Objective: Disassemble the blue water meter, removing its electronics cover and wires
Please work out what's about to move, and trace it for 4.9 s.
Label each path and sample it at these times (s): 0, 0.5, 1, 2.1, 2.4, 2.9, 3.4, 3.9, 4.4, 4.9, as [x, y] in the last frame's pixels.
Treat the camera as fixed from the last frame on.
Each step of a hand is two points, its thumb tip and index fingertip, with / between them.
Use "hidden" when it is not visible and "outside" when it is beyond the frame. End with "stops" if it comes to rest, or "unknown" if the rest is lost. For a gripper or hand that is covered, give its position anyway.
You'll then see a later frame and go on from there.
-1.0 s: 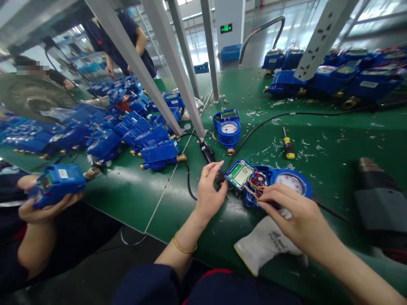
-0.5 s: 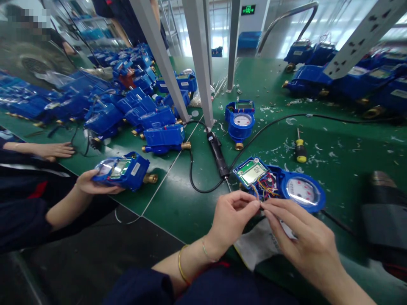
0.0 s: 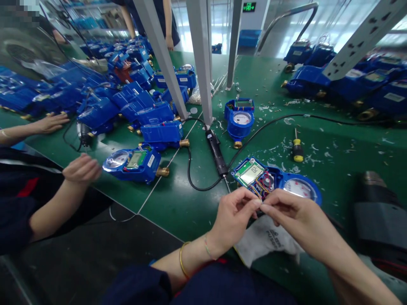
blue water meter with exposed circuit board and wires: [277, 186] [276, 183] [277, 183] [281, 181] stops
left hand: [262, 201]/[261, 208] [256, 198]/[253, 204] [265, 195]/[264, 200] [261, 185]/[254, 192] [261, 188]/[254, 193] [262, 189]/[257, 195] [237, 171]/[236, 180] [276, 196]/[271, 200] [265, 191]/[263, 197] [271, 197]/[265, 194]
right hand: [260, 207]/[262, 215] [282, 183]/[280, 192] [273, 189]/[274, 203] [280, 184]/[279, 199] [282, 183]/[282, 198] [280, 185]/[280, 200] [282, 186]/[277, 200] [272, 199]/[271, 205] [288, 181]/[286, 191] [267, 202]/[269, 208]

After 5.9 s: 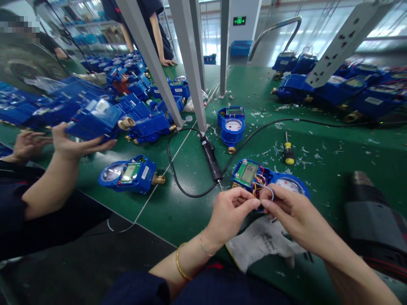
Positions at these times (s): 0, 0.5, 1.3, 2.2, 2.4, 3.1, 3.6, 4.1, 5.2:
left hand: [261, 202]/[257, 205] [261, 200]/[259, 202] [257, 197]/[255, 205] [247, 188]/[244, 194] [243, 187]/[242, 195] [230, 180]/[230, 189] [234, 186]/[235, 197] [251, 197]/[251, 196] [252, 187]/[248, 199]
right hand: [262, 199]/[264, 207] [261, 195]/[264, 206] [252, 188]/[254, 199] [252, 189]/[245, 189] [250, 188]/[244, 191] [247, 188]/[243, 191] [249, 192]/[246, 189] [254, 191]/[249, 194] [256, 189]/[252, 193]

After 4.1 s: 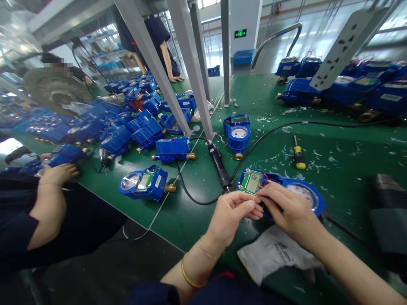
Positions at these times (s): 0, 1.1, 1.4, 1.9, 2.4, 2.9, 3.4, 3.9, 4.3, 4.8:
left hand: [259, 202]/[260, 202] [260, 193]/[258, 205] [262, 194]/[263, 200] [268, 199]/[273, 200] [268, 202]/[277, 200] [269, 206]/[274, 204] [268, 202]/[272, 202] [271, 202]/[277, 204] [269, 203]/[277, 202] [268, 204]/[272, 201]
right hand: [263, 197]/[258, 199] [265, 195]/[261, 198] [268, 192]/[265, 192] [278, 199]/[271, 198] [276, 200]/[274, 204] [283, 186]/[281, 190] [294, 185]/[288, 171] [279, 205]/[270, 202] [273, 205]/[269, 206] [288, 176]/[291, 178]

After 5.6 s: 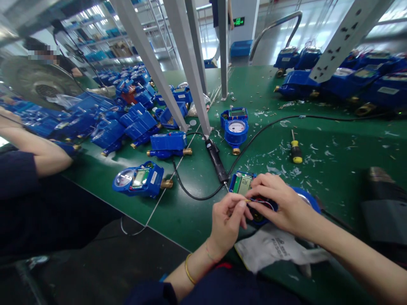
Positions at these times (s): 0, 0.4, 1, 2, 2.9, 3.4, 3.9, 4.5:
blue water meter with exposed circuit board and wires: [273, 197] [275, 203] [277, 204] stops
left hand: [245, 201]/[247, 205] [241, 215]/[244, 213] [242, 207]/[243, 212] [239, 209]/[241, 214] [240, 210]/[243, 213] [240, 216]/[244, 222] [237, 214]/[241, 220] [245, 221]/[246, 227]
right hand: [252, 200]/[249, 201] [252, 205]/[250, 211] [252, 209]/[249, 212] [248, 211]/[245, 212] [252, 214]/[246, 214] [254, 218]/[246, 218] [258, 227]/[244, 222] [263, 221]/[259, 219]

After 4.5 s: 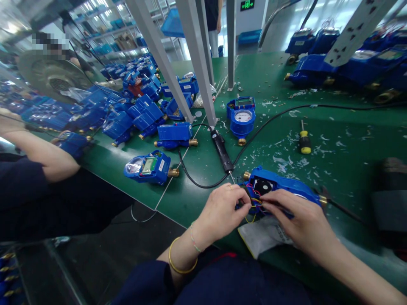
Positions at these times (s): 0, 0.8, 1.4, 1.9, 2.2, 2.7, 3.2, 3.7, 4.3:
left hand: [249, 205]/[249, 210] [266, 206]/[264, 209] [264, 211]/[260, 210] [257, 199]/[256, 205] [256, 206]/[249, 211] [268, 215]/[264, 218] [265, 206]/[261, 209] [266, 207]/[264, 211] [258, 217]/[261, 220]
right hand: [266, 205]/[262, 203] [272, 202]/[270, 201] [269, 207]/[265, 206] [273, 213]/[270, 216] [270, 214]/[268, 218] [277, 220]/[271, 220] [277, 217]/[265, 217] [267, 208]/[263, 213] [267, 214]/[266, 223]

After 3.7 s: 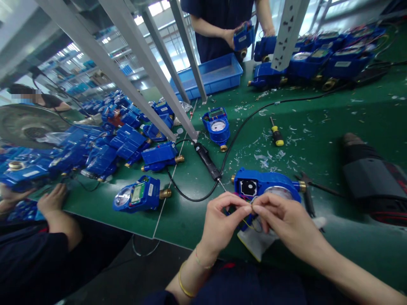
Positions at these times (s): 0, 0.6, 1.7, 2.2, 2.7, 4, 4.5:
white work glove: [260, 240] [260, 240] [260, 240] [260, 240] [247, 240] [238, 238] hidden
left hand: [251, 208]/[251, 211] [249, 219]/[252, 221] [253, 215]/[255, 217] [258, 232]/[253, 236] [226, 248]/[229, 252] [265, 218]/[262, 225] unknown
right hand: [252, 208]/[252, 214] [256, 213]/[257, 223] [262, 213]/[254, 205] [274, 219]/[269, 219] [272, 207]/[271, 212] [283, 219]/[268, 211] unknown

